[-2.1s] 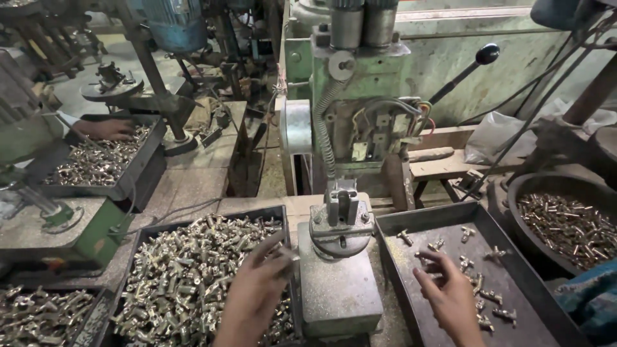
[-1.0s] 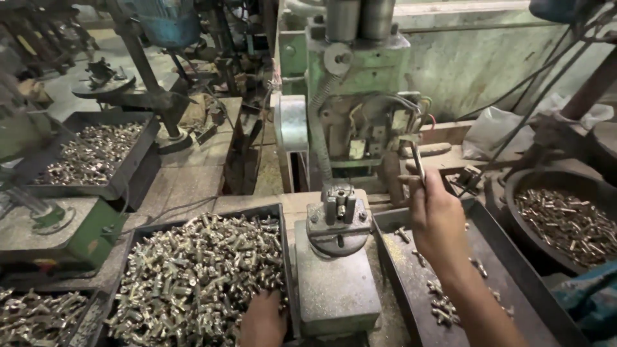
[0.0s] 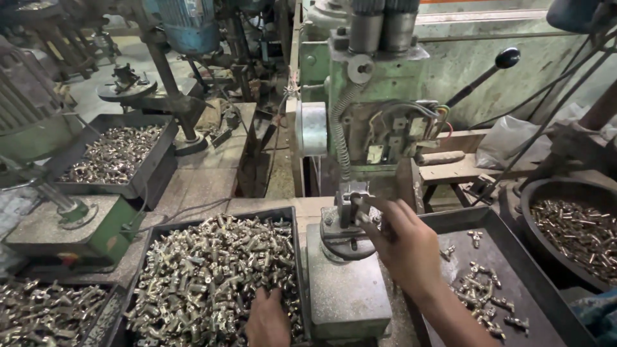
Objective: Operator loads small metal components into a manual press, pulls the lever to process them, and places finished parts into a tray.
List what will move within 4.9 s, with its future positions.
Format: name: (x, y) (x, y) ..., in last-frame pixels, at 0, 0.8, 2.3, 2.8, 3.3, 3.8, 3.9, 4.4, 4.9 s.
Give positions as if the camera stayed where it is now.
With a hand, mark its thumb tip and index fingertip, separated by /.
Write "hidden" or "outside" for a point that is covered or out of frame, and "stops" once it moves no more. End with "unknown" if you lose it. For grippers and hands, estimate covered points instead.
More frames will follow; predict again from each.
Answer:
press lever with black ball knob: (480, 80) (480, 80) (480, 80) (480, 80) (474, 93) (431, 170) (428, 165) (482, 82) (482, 82)
small T-shaped metal fitting: hidden hidden hidden (316, 248) (357, 198) (360, 206) (360, 206) (355, 207) hidden
small T-shaped metal fitting: hidden hidden hidden hidden hidden hidden hidden (280, 298) (316, 263)
left hand: (277, 308)/(277, 294) (371, 226)/(365, 209) (278, 295)/(274, 288) (316, 267)/(312, 257) (357, 242)/(359, 229) (294, 313)/(292, 297) (295, 319)/(296, 293) (291, 302)/(282, 290) (306, 269)/(301, 249)
right hand: (367, 227)/(370, 204) (533, 81)/(556, 63) (356, 224)/(357, 196) (463, 219)/(481, 197) (501, 56)/(491, 62) (423, 177)/(424, 176) (420, 172)/(426, 171) (360, 227)/(364, 200) (455, 227)/(462, 209)

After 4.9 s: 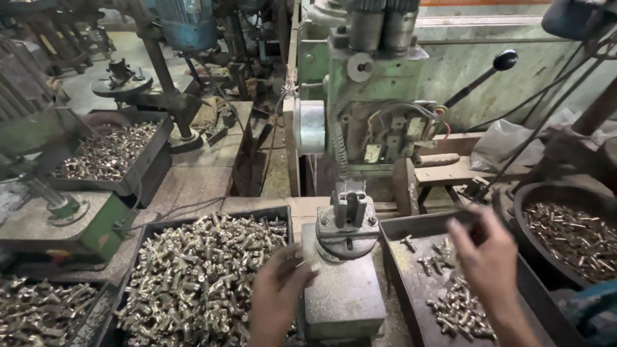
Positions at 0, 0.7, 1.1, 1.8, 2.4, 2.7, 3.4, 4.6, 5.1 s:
press lever with black ball knob: (478, 82) (445, 166) (417, 167) (474, 77) stops
small T-shaped metal fitting: (309, 259) (350, 202) (350, 202) (355, 205) hidden hidden hidden hidden hidden
small T-shaped metal fitting: hidden hidden hidden hidden (260, 286) (315, 236) (350, 193) (349, 197) (418, 234)
left hand: (299, 265)/(294, 246) (297, 264)/(291, 253) (292, 316)/(289, 296) (269, 305)/(270, 308) (267, 295)/(260, 282) (308, 236)/(311, 221) (355, 229)/(345, 193) (279, 301)/(282, 288) (282, 307)/(281, 307)
right hand: (446, 223)/(453, 206) (460, 170)/(448, 162) (410, 171)/(415, 165) (358, 223)/(360, 198) (389, 293)/(398, 272) (400, 301)/(404, 284) (465, 177)/(466, 166) (391, 211)/(396, 186) (399, 240)/(409, 219)

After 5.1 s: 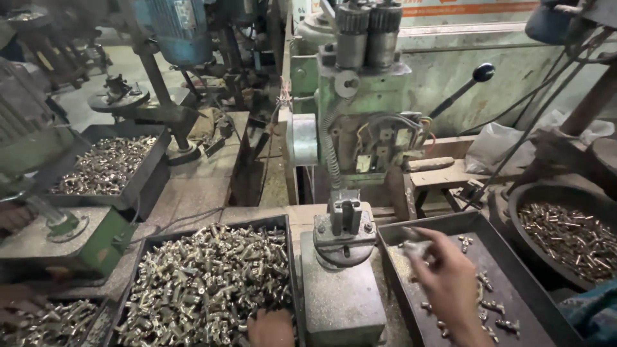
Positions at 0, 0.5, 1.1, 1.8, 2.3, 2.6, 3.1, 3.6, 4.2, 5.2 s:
press lever with black ball knob: (459, 93) (459, 93) (459, 93) (459, 93) (459, 93) (459, 93) (460, 129) (414, 181) (459, 99) (451, 102)
small T-shaped metal fitting: hidden hidden hidden (271, 288) (351, 228) (349, 214) (349, 219) (349, 219) (347, 218) hidden
small T-shaped metal fitting: hidden hidden hidden hidden hidden hidden hidden hidden (276, 314) (347, 207)
left hand: (282, 322)/(281, 323) (278, 341)/(280, 331) (275, 334)/(272, 327) (272, 300)/(270, 287) (359, 248)/(357, 222) (360, 236)/(353, 209) (311, 269)/(307, 252) (278, 330)/(280, 326) (275, 319)/(270, 310) (348, 242)/(345, 229)
right hand: (396, 254)/(406, 233) (431, 309)/(434, 294) (424, 322)/(427, 308) (417, 319)/(415, 310) (418, 316)/(414, 308) (427, 287)/(422, 279) (476, 94)/(484, 98) (410, 186)/(412, 189) (354, 237)/(356, 210) (486, 55)/(491, 45)

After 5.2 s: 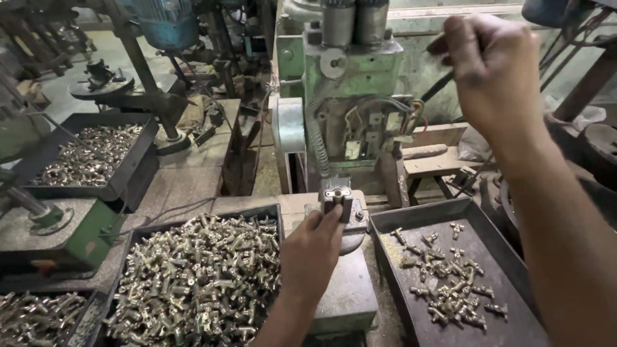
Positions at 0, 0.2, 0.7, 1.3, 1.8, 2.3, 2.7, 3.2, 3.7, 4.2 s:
press lever with black ball knob: (442, 83) (442, 137) (400, 159) (456, 78) (456, 78) (454, 98) (408, 166) (452, 77) (452, 77) (451, 105)
small T-shaped metal fitting: (337, 195) (338, 205) (338, 205) (342, 206) hidden hidden hidden hidden hidden hidden
small T-shaped metal fitting: hidden hidden hidden hidden (333, 227) (341, 203) (341, 203) (341, 203) (420, 199) hidden
small T-shaped metal fitting: hidden hidden hidden hidden hidden hidden hidden (261, 297) (335, 213) (338, 199)
left hand: (338, 229)/(335, 216) (288, 261)/(286, 251) (275, 322)/(278, 317) (257, 282)/(250, 283) (330, 238)/(325, 217) (313, 247)/(305, 227) (278, 322)/(280, 315) (274, 294)/(262, 289) (338, 224)/(332, 200) (301, 250)/(296, 238)
right hand: (477, 31)/(482, 21) (455, 125)/(452, 142) (394, 167)/(399, 166) (345, 222)/(343, 197) (462, 182)/(469, 167) (465, 87)/(458, 112) (403, 179)/(409, 173) (368, 214)/(371, 190) (415, 196)/(422, 177) (467, 89)/(450, 103)

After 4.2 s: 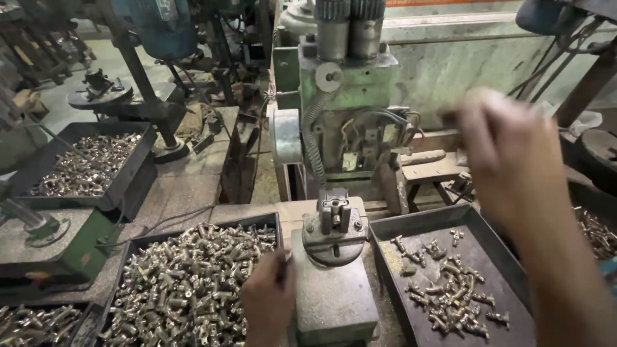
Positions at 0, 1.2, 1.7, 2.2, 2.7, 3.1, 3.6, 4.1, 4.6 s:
press lever with black ball knob: (445, 118) (446, 89) (446, 89) (438, 113) (402, 172) (432, 174) (446, 87) stops
small T-shaped metal fitting: (335, 210) (346, 220) hidden hidden hidden hidden hidden hidden hidden
small T-shaped metal fitting: hidden hidden (303, 252) (334, 212) (334, 212) (334, 212) (343, 215) hidden hidden
small T-shaped metal fitting: hidden hidden hidden hidden hidden hidden (198, 284) (296, 264) (337, 209)
left hand: (298, 262)/(293, 250) (275, 336)/(277, 330) (305, 268)/(301, 248) (330, 252)/(322, 230) (243, 302)/(227, 275) (228, 295)/(220, 287) (207, 287)/(198, 284) (285, 273)/(288, 248) (338, 220)/(337, 209)
right hand: (461, 103)/(445, 116) (351, 237)/(359, 217) (454, 187)/(459, 168) (448, 80)/(438, 90) (392, 181)/(401, 173) (407, 207)/(406, 193) (350, 232)/(352, 209) (419, 229)/(426, 207) (419, 235)/(418, 224)

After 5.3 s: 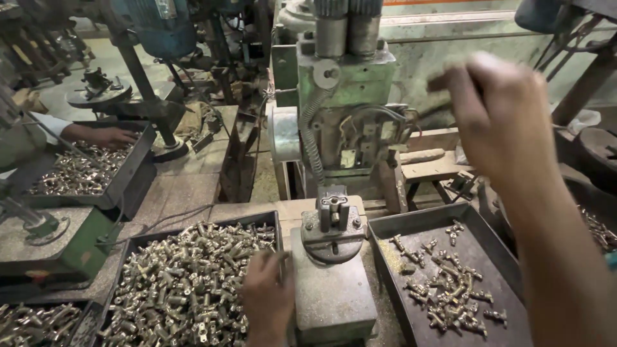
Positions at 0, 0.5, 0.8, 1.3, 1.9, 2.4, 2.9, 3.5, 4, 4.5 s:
press lever with black ball knob: (436, 109) (396, 165) (407, 179) (446, 83) (446, 83) (446, 83) (432, 134) (400, 175) (444, 84) (444, 84)
small T-shaped metal fitting: hidden hidden hidden (246, 293) (276, 267) (337, 197) (326, 206) (326, 206) (332, 208) hidden
small T-shaped metal fitting: hidden hidden hidden hidden hidden hidden hidden hidden (242, 283) (316, 248)
left hand: (298, 264)/(293, 255) (259, 314)/(250, 296) (253, 313)/(248, 301) (247, 302)/(242, 290) (259, 259)/(263, 255) (340, 242)/(333, 205) (249, 303)/(239, 286) (229, 306)/(226, 288) (238, 284)/(237, 281) (308, 255)/(311, 249)
right hand: (446, 76)/(433, 89) (388, 173)/(395, 162) (394, 194)/(394, 186) (342, 226)/(341, 201) (446, 268)/(462, 253) (456, 244)/(460, 232) (452, 123)/(428, 124) (395, 190)/(397, 182) (336, 223)/(335, 196) (425, 255)/(431, 239)

